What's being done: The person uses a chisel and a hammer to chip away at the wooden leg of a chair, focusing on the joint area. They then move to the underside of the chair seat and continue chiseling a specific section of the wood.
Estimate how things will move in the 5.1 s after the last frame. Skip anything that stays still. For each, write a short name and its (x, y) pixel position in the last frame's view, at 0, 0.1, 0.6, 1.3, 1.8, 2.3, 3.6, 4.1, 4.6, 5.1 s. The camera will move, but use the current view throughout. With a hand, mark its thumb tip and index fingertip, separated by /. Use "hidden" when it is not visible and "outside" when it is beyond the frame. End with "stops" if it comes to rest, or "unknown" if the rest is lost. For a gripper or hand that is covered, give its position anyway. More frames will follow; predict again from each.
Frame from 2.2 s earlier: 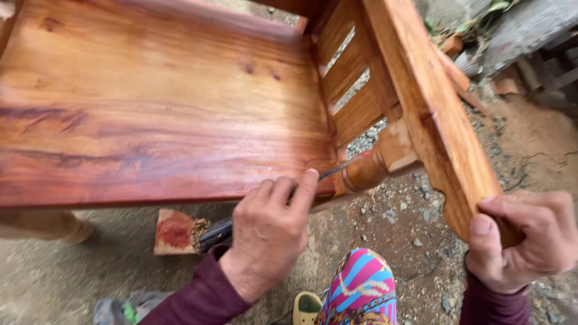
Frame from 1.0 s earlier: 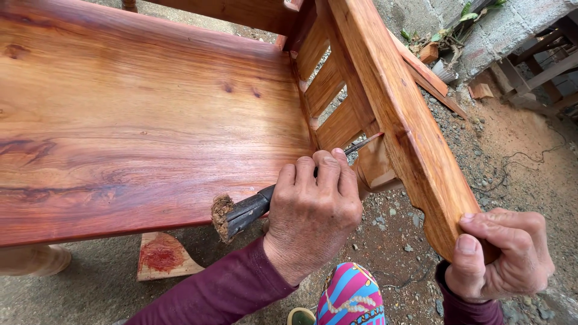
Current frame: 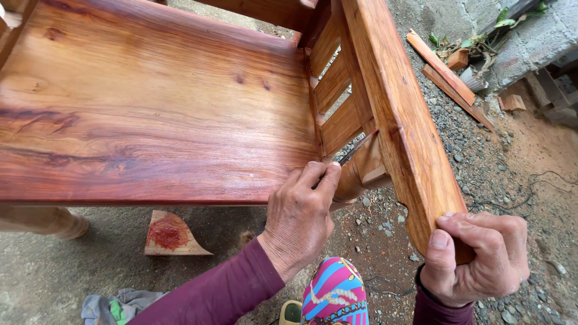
chisel with dark handle and frayed wooden end: (313, 183) (321, 185) (334, 202) (323, 202) (330, 198) (330, 210) (307, 100) (317, 102) (323, 115) (291, 121)
left hand: (317, 201)/(334, 162) (322, 201)/(339, 170) (339, 201)/(356, 162) (331, 205)/(343, 172) (337, 199)/(349, 167) (339, 212)/(352, 176) (326, 116)/(332, 107) (333, 121)/(340, 111) (336, 130)/(340, 125) (315, 127)/(328, 119)
right hand: (441, 226)/(448, 224) (440, 227)/(446, 225) (441, 231)/(447, 230) (449, 236)/(455, 235) (451, 244)/(457, 240) (453, 240)/(459, 239) (466, 256)/(476, 256) (462, 261)/(477, 258) (468, 272)/(483, 267) (464, 265)/(479, 259)

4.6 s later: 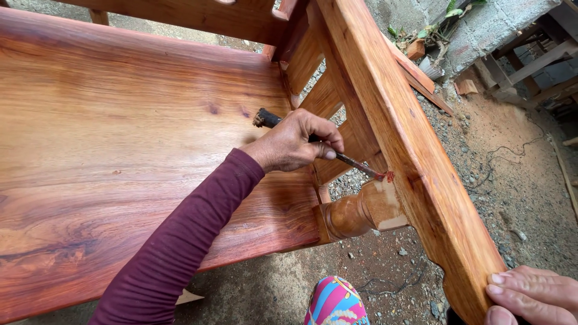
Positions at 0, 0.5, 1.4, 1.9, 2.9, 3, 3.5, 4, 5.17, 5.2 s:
chisel with dark handle and frayed wooden end: (318, 143) (289, 160) (293, 189) (301, 190) (305, 193) (306, 192) (305, 193) (281, 214) (313, 261) (313, 261)
left hand: (333, 158)/(337, 152) (316, 164)/(331, 156) (323, 190)/(333, 176) (324, 187)/(334, 177) (330, 192)/(340, 187) (332, 192)/(342, 186) (331, 192)/(338, 194) (331, 198)/(335, 166) (362, 220)/(359, 202) (363, 222)/(360, 203)
right hand: (489, 296)/(504, 289) (486, 290)/(499, 282) (484, 290)/(497, 281) (486, 286)/(499, 282) (487, 287)/(499, 282) (488, 289)/(497, 280) (486, 285)/(498, 277) (486, 285)/(497, 281) (479, 279)/(486, 276) (479, 279)/(486, 276)

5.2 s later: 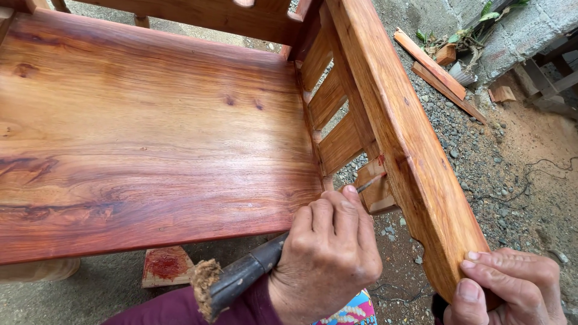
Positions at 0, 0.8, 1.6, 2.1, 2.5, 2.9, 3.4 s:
chisel with dark handle and frayed wooden end: (298, 233) (296, 222) (295, 222) (295, 214) (295, 209) (314, 210) (319, 209)
left hand: (347, 201)/(344, 183) (348, 190)/(341, 178) (343, 191)/(337, 180) (348, 184)/(339, 176) (316, 220)/(331, 181) (320, 222)/(336, 188) (328, 218)/(343, 188)
right hand: (471, 272)/(480, 270) (472, 270)/(477, 273) (473, 270)/(477, 274) (473, 271)/(477, 273) (479, 276)/(483, 278) (483, 280)/(489, 283) (478, 276)/(490, 277)

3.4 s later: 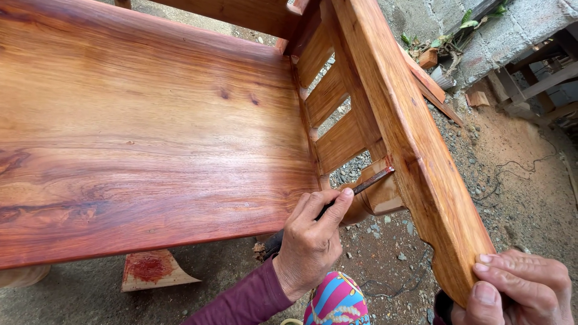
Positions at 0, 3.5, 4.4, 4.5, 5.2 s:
left hand: (331, 219)/(349, 188) (145, 286)/(141, 290) (321, 218)/(351, 188) (322, 215)/(353, 189) (326, 211)/(357, 186)
right hand: (478, 276)/(488, 276) (426, 285)/(419, 279) (498, 286)/(493, 288) stops

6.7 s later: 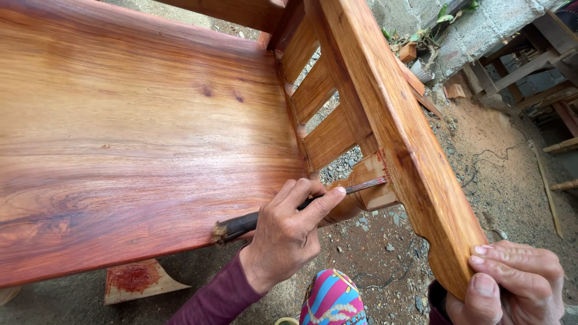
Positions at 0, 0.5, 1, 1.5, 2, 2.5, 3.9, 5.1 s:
chisel with dark handle and frayed wooden end: (303, 205) (309, 215) (299, 204) (276, 215) (293, 220) (301, 237) (290, 222) (321, 218)
left hand: (312, 217)/(342, 188) (336, 212)/(345, 189) (330, 202)/(343, 185) (322, 206)/(330, 174) (357, 207)/(344, 185) (368, 227)/(351, 207) (327, 231)/(343, 196) (331, 225)/(349, 206)
right hand: (487, 276)/(483, 277) (483, 276)/(479, 277) (482, 276)/(479, 275) (481, 273)/(478, 275) (476, 266)/(471, 265) (471, 258)/(466, 257) (475, 265)/(471, 263) (484, 271)/(475, 270)

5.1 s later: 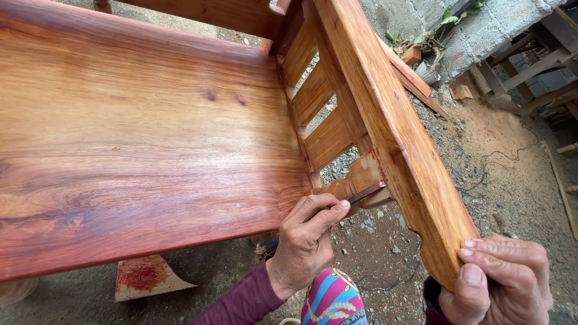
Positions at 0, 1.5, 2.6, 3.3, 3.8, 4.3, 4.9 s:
chisel with dark handle and frayed wooden end: (322, 216) (331, 233) (342, 219) (348, 219) (347, 218) (316, 231) (315, 226)
left hand: (331, 222)/(347, 204) (333, 221)/(342, 204) (348, 228)/(353, 212) (350, 230)/(358, 213) (344, 232)/(358, 212) (320, 240)/(343, 213) (324, 239)/(348, 205)

